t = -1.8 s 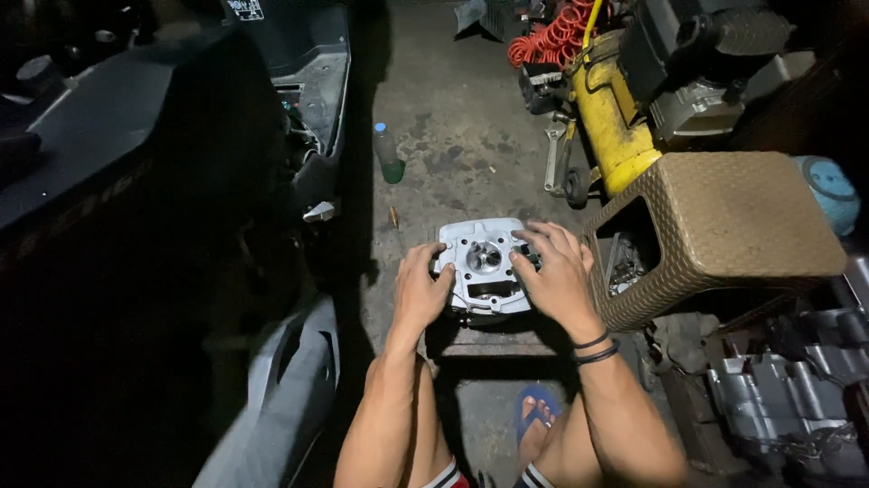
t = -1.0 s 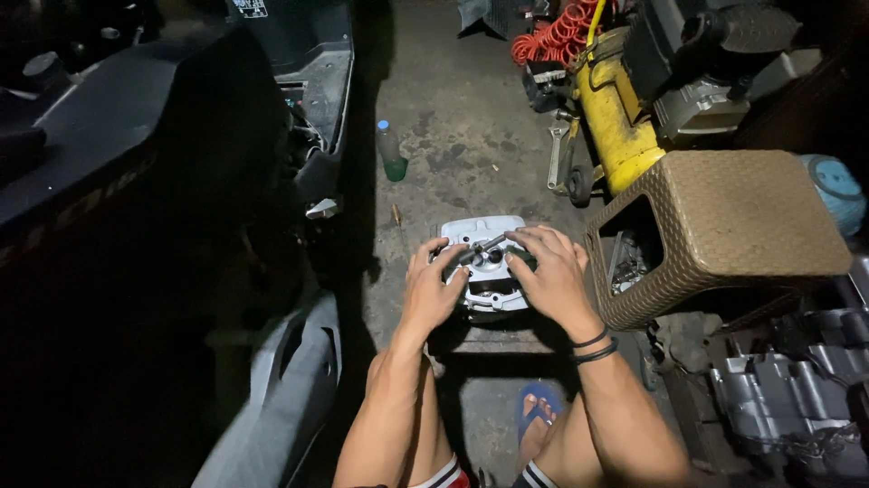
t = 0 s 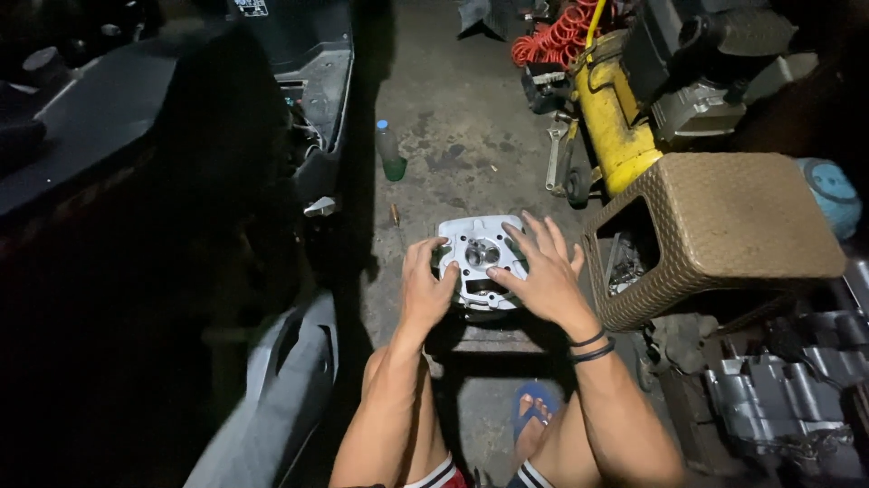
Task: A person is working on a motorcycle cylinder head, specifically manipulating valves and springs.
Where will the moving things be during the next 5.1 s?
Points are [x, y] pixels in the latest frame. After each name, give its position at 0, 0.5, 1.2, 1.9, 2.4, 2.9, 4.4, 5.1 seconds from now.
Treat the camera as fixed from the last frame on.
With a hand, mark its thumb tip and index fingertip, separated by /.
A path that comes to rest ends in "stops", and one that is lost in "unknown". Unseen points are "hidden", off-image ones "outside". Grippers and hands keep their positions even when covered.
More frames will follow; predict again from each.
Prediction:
left hand: [456, 268]/[446, 239] [456, 267]/[448, 240] [459, 267]/[456, 242] [464, 271]/[455, 245] [479, 262]/[458, 232] [471, 269]/[455, 231] [441, 259]/[430, 242] [438, 257]/[426, 242]
right hand: [490, 272]/[504, 227] [494, 271]/[503, 229] [494, 268]/[502, 238] [504, 249]/[512, 254] [492, 260]/[492, 249] [494, 254]/[507, 261] [508, 250]/[504, 240] [512, 248]/[514, 223]

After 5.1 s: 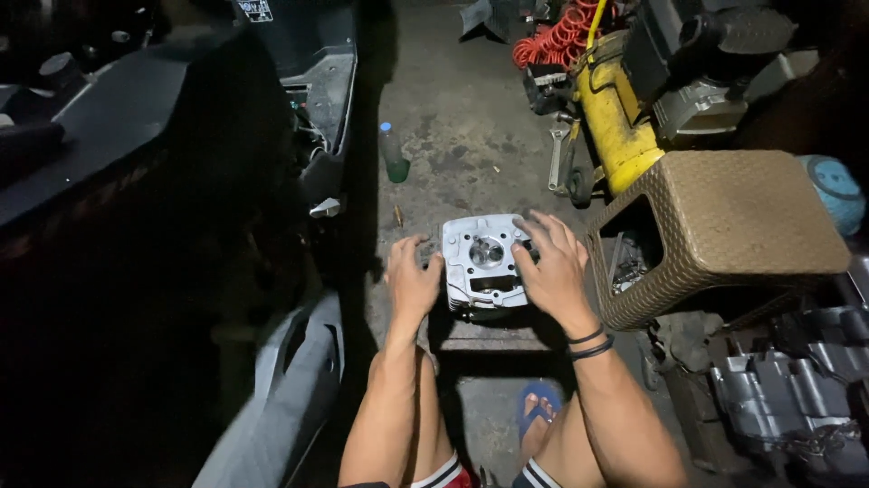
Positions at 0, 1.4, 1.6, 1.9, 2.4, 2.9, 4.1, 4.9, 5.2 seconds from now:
left hand: [440, 256]/[429, 242] [454, 262]/[445, 241] [467, 252]/[465, 215] [462, 252]/[469, 242] [438, 244]/[435, 269] [453, 259]/[444, 241] [462, 257]/[457, 276] [452, 261]/[447, 239] [455, 261]/[448, 237]
right hand: [513, 247]/[515, 222] [507, 256]/[504, 245] [491, 266]/[501, 249] [501, 255]/[503, 244] [506, 240]/[521, 212] [511, 249]/[509, 235] [498, 248]/[514, 222] [508, 249]/[506, 232] [508, 250]/[508, 234]

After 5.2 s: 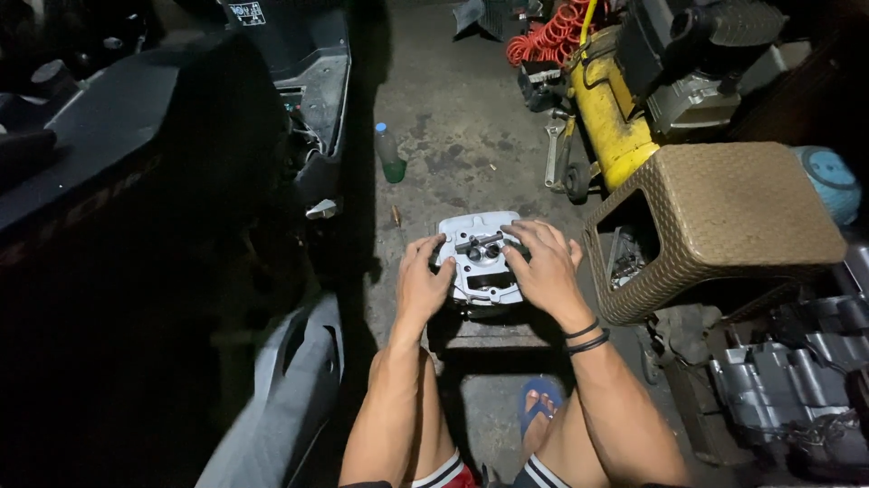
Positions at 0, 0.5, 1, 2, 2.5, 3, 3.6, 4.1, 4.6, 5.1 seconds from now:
left hand: [451, 261]/[444, 236] [439, 249]/[433, 265] [449, 258]/[442, 245] [444, 255]/[441, 256] [442, 255]/[439, 253] [447, 256]/[446, 248] [480, 271]/[476, 258] [468, 263]/[460, 236] [444, 249]/[438, 275] [455, 259]/[450, 245]

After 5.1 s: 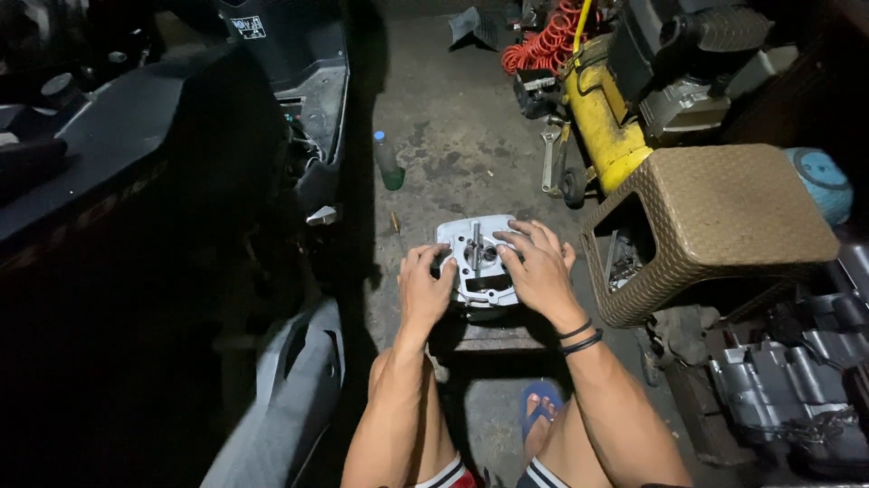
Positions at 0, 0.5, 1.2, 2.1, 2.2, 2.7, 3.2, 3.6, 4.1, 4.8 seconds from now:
left hand: [453, 260]/[447, 247] [473, 254]/[455, 223] [445, 246]/[438, 275] [462, 261]/[452, 247] [463, 262]/[454, 248] [457, 255]/[453, 274] [452, 258]/[446, 247] [458, 262]/[454, 247] [457, 265]/[456, 244] [448, 263]/[447, 252]
right hand: [501, 246]/[496, 236] [484, 259]/[486, 243] [499, 242]/[513, 212] [509, 250]/[499, 230] [509, 250]/[499, 231] [494, 245]/[506, 212] [496, 247]/[498, 228] [493, 250]/[495, 227] [494, 253]/[505, 250] [499, 248]/[496, 230]

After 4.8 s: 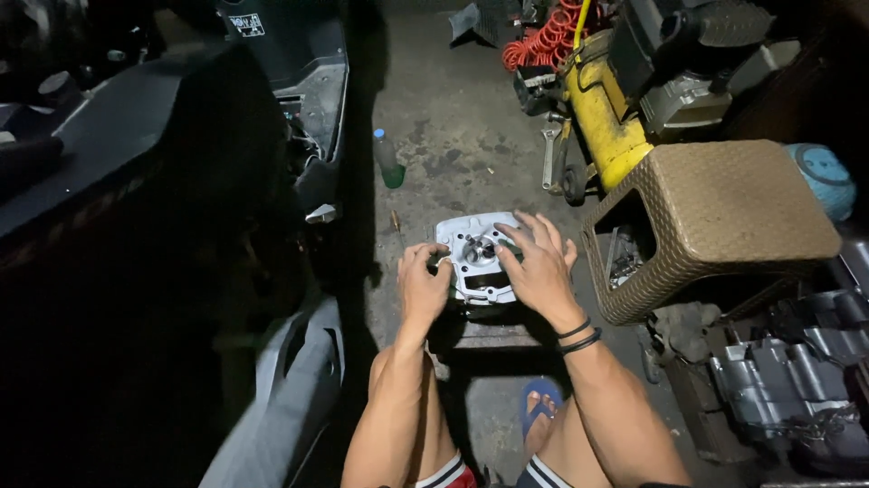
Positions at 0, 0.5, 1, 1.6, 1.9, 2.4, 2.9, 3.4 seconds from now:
left hand: [448, 263]/[447, 252] [458, 265]/[454, 244] [446, 258]/[444, 261] [455, 263]/[453, 247] [463, 262]/[459, 284] [465, 267]/[458, 245] [471, 266]/[456, 232] [439, 252]/[437, 265]
right hand: [499, 248]/[496, 229] [494, 252]/[501, 244] [496, 245]/[498, 223] [497, 244]/[498, 234] [491, 246]/[494, 220] [498, 247]/[493, 236] [495, 245]/[506, 259] [501, 239]/[503, 221]

